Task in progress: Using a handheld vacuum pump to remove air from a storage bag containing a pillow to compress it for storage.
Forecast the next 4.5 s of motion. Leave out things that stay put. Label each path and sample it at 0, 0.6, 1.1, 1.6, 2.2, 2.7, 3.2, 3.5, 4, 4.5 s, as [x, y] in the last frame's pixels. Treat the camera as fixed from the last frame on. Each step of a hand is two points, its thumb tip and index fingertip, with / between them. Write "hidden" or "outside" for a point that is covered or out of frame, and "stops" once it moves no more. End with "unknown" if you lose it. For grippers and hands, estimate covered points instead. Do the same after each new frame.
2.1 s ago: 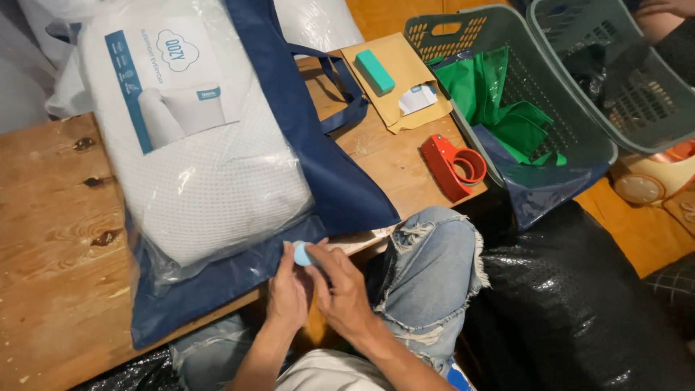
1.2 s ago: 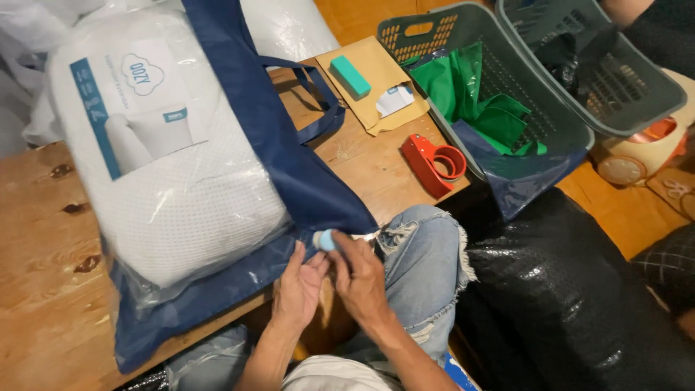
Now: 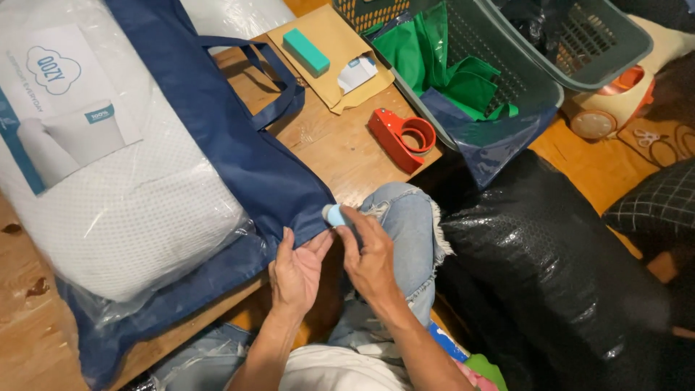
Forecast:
navy and clear storage bag with white pillow: [119, 154] [113, 157] [116, 173] [90, 187] [87, 192] [83, 187] [98, 195] [83, 181] [106, 154] [114, 153]
small light blue handheld tool: [337, 216] [349, 214] [278, 307] [264, 242] [218, 278] [232, 354] [277, 194] [256, 249] [211, 294] [184, 278]
left hand: [283, 228]/[315, 216] [291, 232]/[304, 223] [273, 269]/[260, 252] [216, 352]/[201, 333] [225, 354]/[210, 340] [222, 353]/[220, 334] [148, 355]/[128, 335] [65, 288]/[56, 281] outside [196, 288]/[179, 273]
right hand: [338, 229]/[338, 210] [350, 228]/[348, 209] [289, 313]/[272, 296] [268, 257]/[256, 228] [241, 277]/[215, 261] [246, 354]/[222, 347] [259, 209]/[267, 181] [259, 262]/[250, 258] [206, 310]/[205, 269] [199, 288]/[181, 270]

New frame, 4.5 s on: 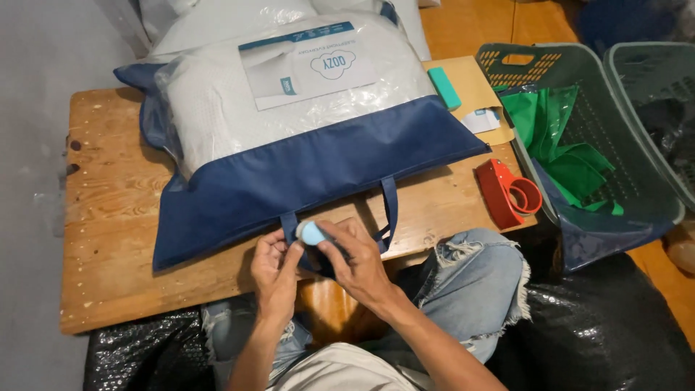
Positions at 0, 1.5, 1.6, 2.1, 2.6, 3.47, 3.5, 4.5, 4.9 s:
small light blue handheld tool: [313, 234] [305, 232] [306, 232] [298, 223] [307, 245] [309, 252] [309, 252] [320, 256] [317, 256]
left hand: [299, 249]/[288, 231] [310, 265]/[284, 224] [309, 265]/[281, 224] [278, 210]/[275, 219] [285, 201]/[277, 209] [287, 207]/[287, 219] [292, 211]/[288, 220] [284, 218]/[285, 224] [291, 228]/[283, 224]
right hand: [321, 246]/[314, 226] [303, 242]/[303, 222] [304, 243]/[304, 221] [303, 235]/[295, 214] [313, 245]/[307, 243] [318, 257]/[311, 256] [318, 258]/[311, 256] [329, 265]/[315, 252] [326, 264]/[315, 255]

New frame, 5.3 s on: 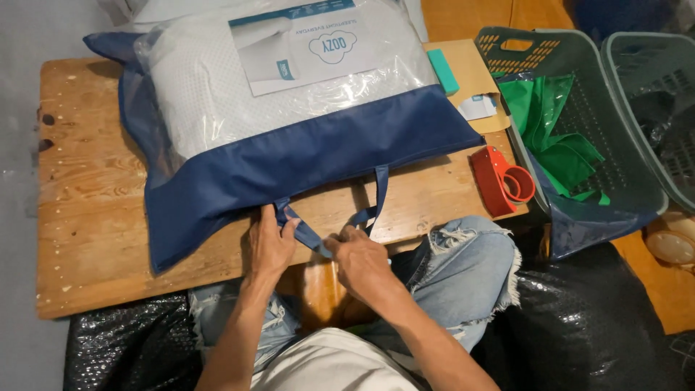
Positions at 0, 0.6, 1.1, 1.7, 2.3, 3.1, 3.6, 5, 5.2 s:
navy and clear storage bag with white pillow: [293, 108] [285, 110] [289, 109] [285, 108] [288, 108] [285, 107] [286, 105] [281, 117] [283, 120]
small light blue handheld tool: [327, 248] [338, 239] [328, 243] [338, 228] [352, 213] [357, 213] [333, 233] [352, 221] [367, 186]
left hand: [295, 218]/[278, 206] [313, 236]/[290, 227] [308, 248]/[295, 245] [309, 254]/[297, 247] [317, 256]/[311, 237] [322, 251]/[317, 248] [321, 256]/[316, 252] [334, 248]/[340, 233] [334, 251]/[340, 236]
right hand: [338, 252]/[324, 243] [346, 250]/[338, 233] [340, 255]/[332, 237] [349, 241]/[341, 222] [356, 221]/[353, 207] [359, 228]/[354, 212] [344, 234]/[339, 224] [362, 221]/[351, 211] [372, 197]/[362, 184]

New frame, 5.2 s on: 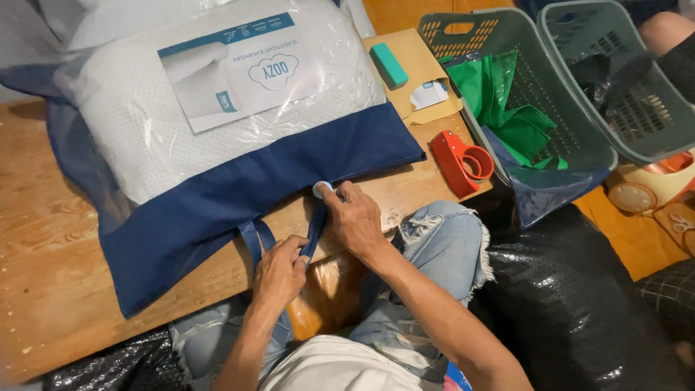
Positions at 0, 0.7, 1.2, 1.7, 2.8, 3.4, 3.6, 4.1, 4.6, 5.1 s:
navy and clear storage bag with white pillow: [228, 136] [225, 133] [227, 134] [221, 130] [227, 110] [216, 105] [212, 103] [223, 103] [240, 98] [263, 108]
small light blue handheld tool: [323, 190] [324, 196] [317, 194] [338, 185] [224, 98] [315, 139] [296, 148] [223, 88] [262, 104] [333, 94]
left hand: [303, 259]/[308, 244] [303, 261]/[307, 245] [302, 266]/[304, 244] [293, 266]/[299, 249] [217, 95]/[221, 99] [210, 82]/[211, 90] [207, 81]/[207, 88] [210, 81]/[212, 91] [240, 97]/[242, 103] [286, 113]/[297, 103]
right hand: [329, 201]/[318, 189] [335, 210]/[328, 204] [325, 205]/[315, 195] [347, 199]/[343, 181] [238, 112]/[226, 90] [317, 150]/[317, 132] [301, 157]/[300, 139] [232, 102]/[228, 81] [270, 119]/[266, 93] [331, 113]/[332, 86]

